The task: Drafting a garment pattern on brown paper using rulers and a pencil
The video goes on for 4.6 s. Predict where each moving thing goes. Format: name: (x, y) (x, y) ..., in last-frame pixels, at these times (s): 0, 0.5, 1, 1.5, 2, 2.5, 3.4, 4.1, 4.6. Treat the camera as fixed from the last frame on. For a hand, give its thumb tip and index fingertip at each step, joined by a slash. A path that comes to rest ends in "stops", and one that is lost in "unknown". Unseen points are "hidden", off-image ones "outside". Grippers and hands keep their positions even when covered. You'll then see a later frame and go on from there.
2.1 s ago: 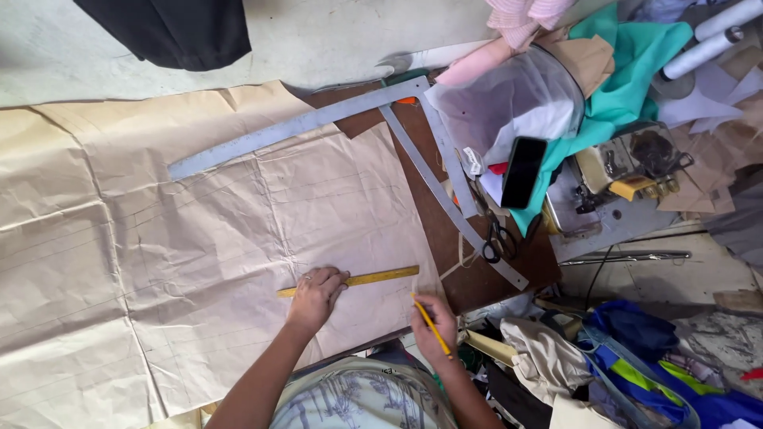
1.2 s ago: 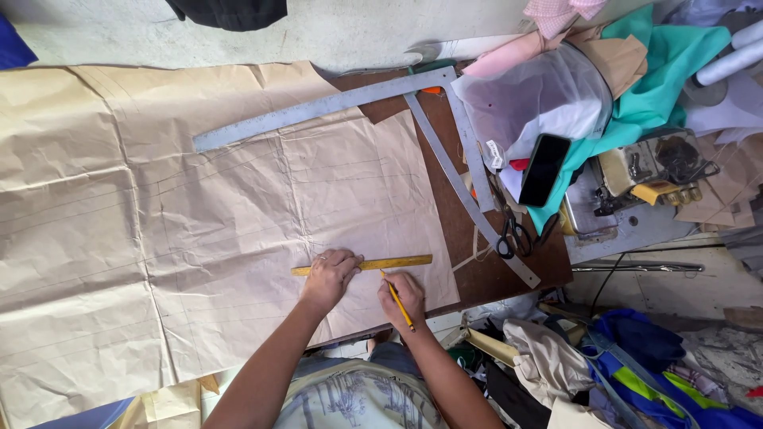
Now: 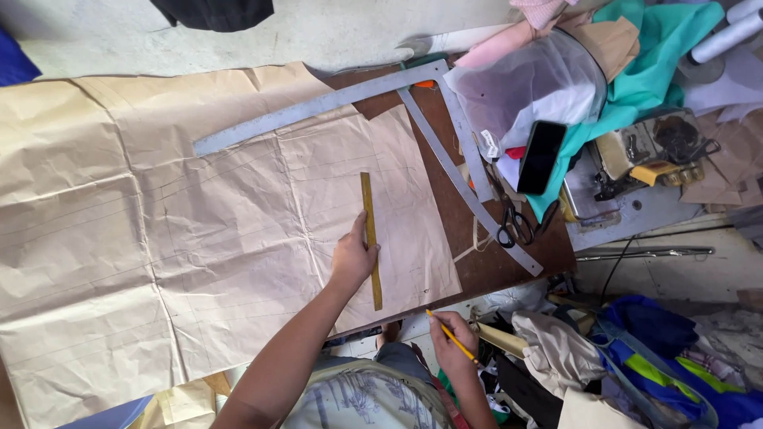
yellow wooden ruler: (371, 241) (371, 238) (371, 238) (371, 238) (370, 239) (370, 239) (370, 238) (370, 250) (373, 273)
yellow pencil: (454, 340) (448, 335) (442, 333) (440, 328) (438, 327) (434, 317) (405, 244) (406, 272) (415, 314)
left hand: (374, 248)/(363, 212) (374, 246)/(363, 212) (373, 247)/(363, 211) (373, 247)/(363, 212) (374, 246)/(363, 211) (374, 246)/(363, 211) (376, 248)/(364, 213) (375, 257)/(362, 224) (377, 279)/(367, 243)
right hand: (434, 318)/(433, 318) (429, 319)/(431, 314) (422, 317)/(424, 310) (419, 314)/(421, 306) (419, 313)/(420, 305) (414, 299)/(414, 287) (387, 230)/(385, 228) (392, 249)/(391, 243) (398, 292)/(395, 281)

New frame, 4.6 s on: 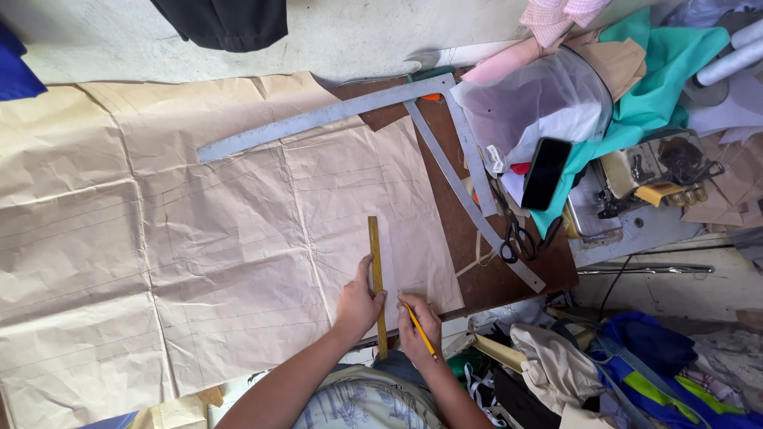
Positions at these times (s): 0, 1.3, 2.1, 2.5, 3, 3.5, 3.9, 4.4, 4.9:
yellow wooden ruler: (378, 287) (377, 287) (378, 286) (378, 286) (423, 313) (431, 320) stops
yellow pencil: (420, 330) (403, 227) (411, 293) (404, 291) (441, 365) (451, 372) (466, 364) (459, 277) (450, 272)
left hand: (382, 293)/(371, 256) (383, 294)/(371, 259) (383, 295)/(371, 259) (383, 296)/(372, 259) (422, 311)/(410, 298) (427, 298)/(416, 313) (426, 299)/(418, 315) stops
right hand: (403, 308)/(400, 296) (384, 218)/(384, 222) (394, 278)/(393, 275) (392, 278)/(394, 283) (427, 343)/(434, 338) (436, 348)/(442, 343) (457, 335)/(459, 320) (438, 263)/(436, 256) (428, 262)/(426, 257)

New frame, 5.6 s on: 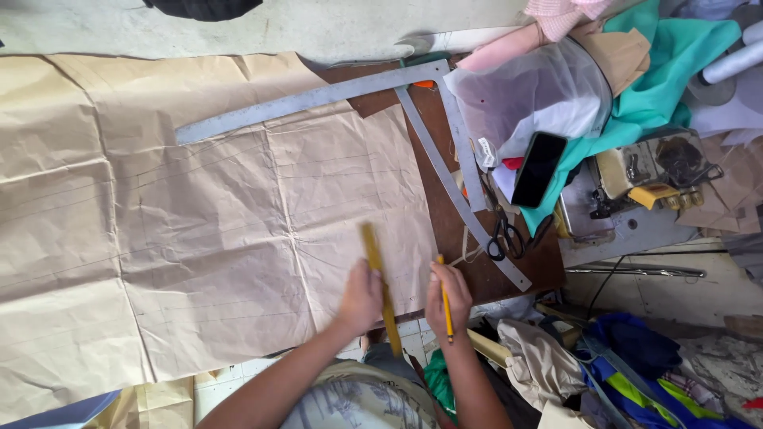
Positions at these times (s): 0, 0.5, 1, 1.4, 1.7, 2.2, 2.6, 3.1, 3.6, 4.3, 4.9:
yellow wooden ruler: (381, 288) (333, 275) (336, 275) (335, 276) (331, 278) (332, 277) (333, 278) (324, 282) (330, 286) (330, 288) (313, 278)
yellow pencil: (446, 299) (417, 270) (420, 269) (421, 273) (408, 288) (364, 299) (364, 296) (380, 309) (368, 294) (368, 295) (391, 317)
left hand: (377, 271)/(376, 277) (352, 271)/(362, 262) (304, 283)/(310, 275) (306, 282)/(310, 276) (307, 283)/(311, 277) (306, 283)/(309, 278) (305, 283)/(308, 277) (326, 313)/(317, 283) (335, 318)/(324, 289) (336, 320)/(325, 291) (312, 318)/(309, 282)
right hand: (434, 274)/(428, 265) (401, 265)/(399, 259) (404, 262)/(400, 263) (405, 265)/(400, 267) (392, 271)/(391, 253) (340, 288)/(336, 286) (340, 290)/(338, 290) (355, 292)/(350, 286) (346, 284)/(343, 280) (347, 288)/(343, 287) (372, 292)/(370, 289)

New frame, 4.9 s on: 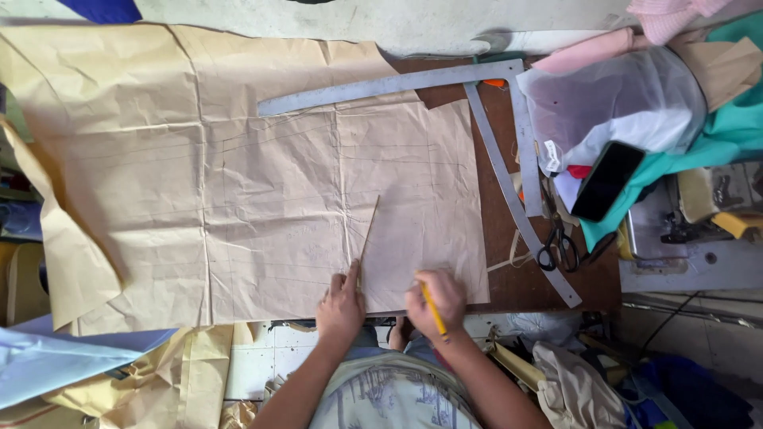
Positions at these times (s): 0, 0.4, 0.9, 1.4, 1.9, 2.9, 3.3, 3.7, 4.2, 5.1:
yellow wooden ruler: (361, 260) (364, 256) (394, 252) (394, 255) (393, 255) (392, 255) (368, 229) (406, 230) stops
yellow pencil: (433, 307) (454, 305) (432, 286) (430, 276) (430, 274) (360, 300) (444, 338) (441, 250) (431, 215) (430, 215)
left hand: (355, 297)/(356, 263) (357, 274)/(374, 241) (371, 267)/(407, 245) (367, 265)/(406, 248) (366, 265)/(406, 248) (366, 266)/(408, 249) (365, 263)/(369, 213) (407, 268)/(405, 209) (410, 268)/(408, 209) (414, 268)/(410, 210)
right hand: (418, 280)/(416, 277) (449, 299)/(450, 289) (427, 292)/(437, 281) (422, 281)/(433, 269) (420, 279)/(431, 269) (354, 300)/(351, 297) (439, 343)/(441, 327) (441, 256)/(440, 240) (431, 224)/(431, 210) (429, 225)/(428, 210)

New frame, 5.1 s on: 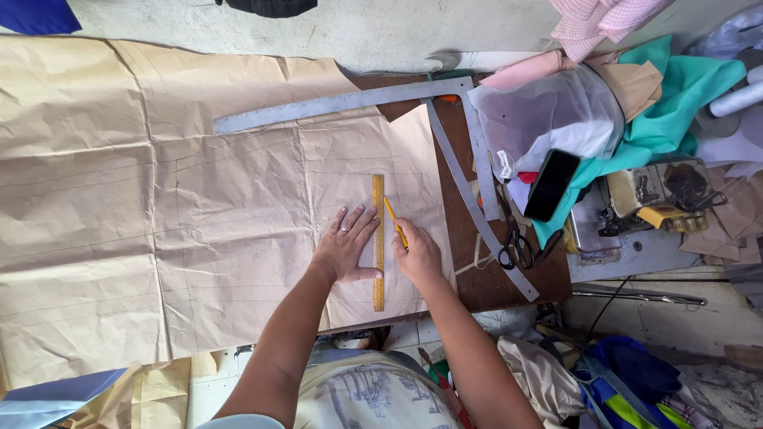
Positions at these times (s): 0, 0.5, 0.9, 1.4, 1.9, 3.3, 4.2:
yellow wooden ruler: (378, 242) (378, 243) (324, 225) (274, 193) stops
yellow pencil: (397, 225) (395, 307) (456, 316) (478, 357) (498, 394) (450, 324) (445, 329)
metal L-square ruler: (371, 98) (371, 98) (371, 98) (360, 99) (336, 91) (305, 255) (301, 252)
left hand: (386, 278)/(378, 221) (385, 276)/(378, 219) (341, 249)/(314, 205) (289, 137)/(267, 105) (235, 141)/(216, 120) (379, 280)/(381, 252) (379, 280)/(381, 250)
right hand: (397, 235)/(395, 220) (395, 315)/(394, 301) (447, 330)/(447, 308) unknown

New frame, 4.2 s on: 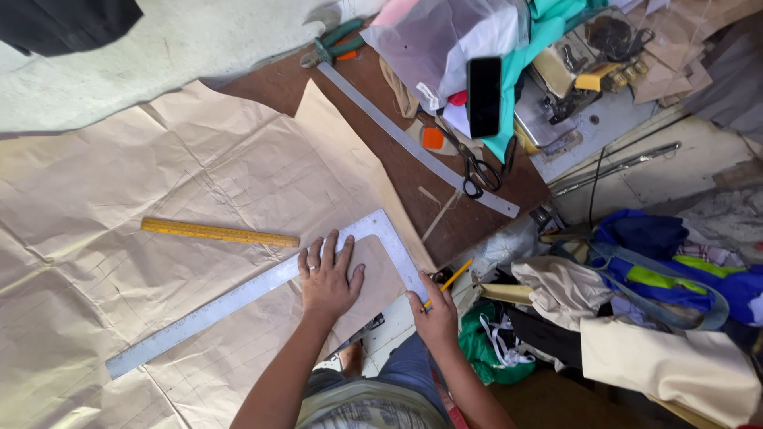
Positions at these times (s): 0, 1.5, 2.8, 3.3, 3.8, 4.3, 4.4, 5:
yellow pencil: (447, 284) (446, 283) (449, 285) (450, 284) (450, 280) (372, 210) (368, 209) (398, 204)
right hand: (409, 295)/(422, 274) (420, 288)/(439, 261) (413, 291)/(432, 270) (417, 290)/(432, 269) (447, 289)/(449, 272) (362, 211)/(362, 212) (356, 212)/(357, 213) (390, 203)/(391, 204)

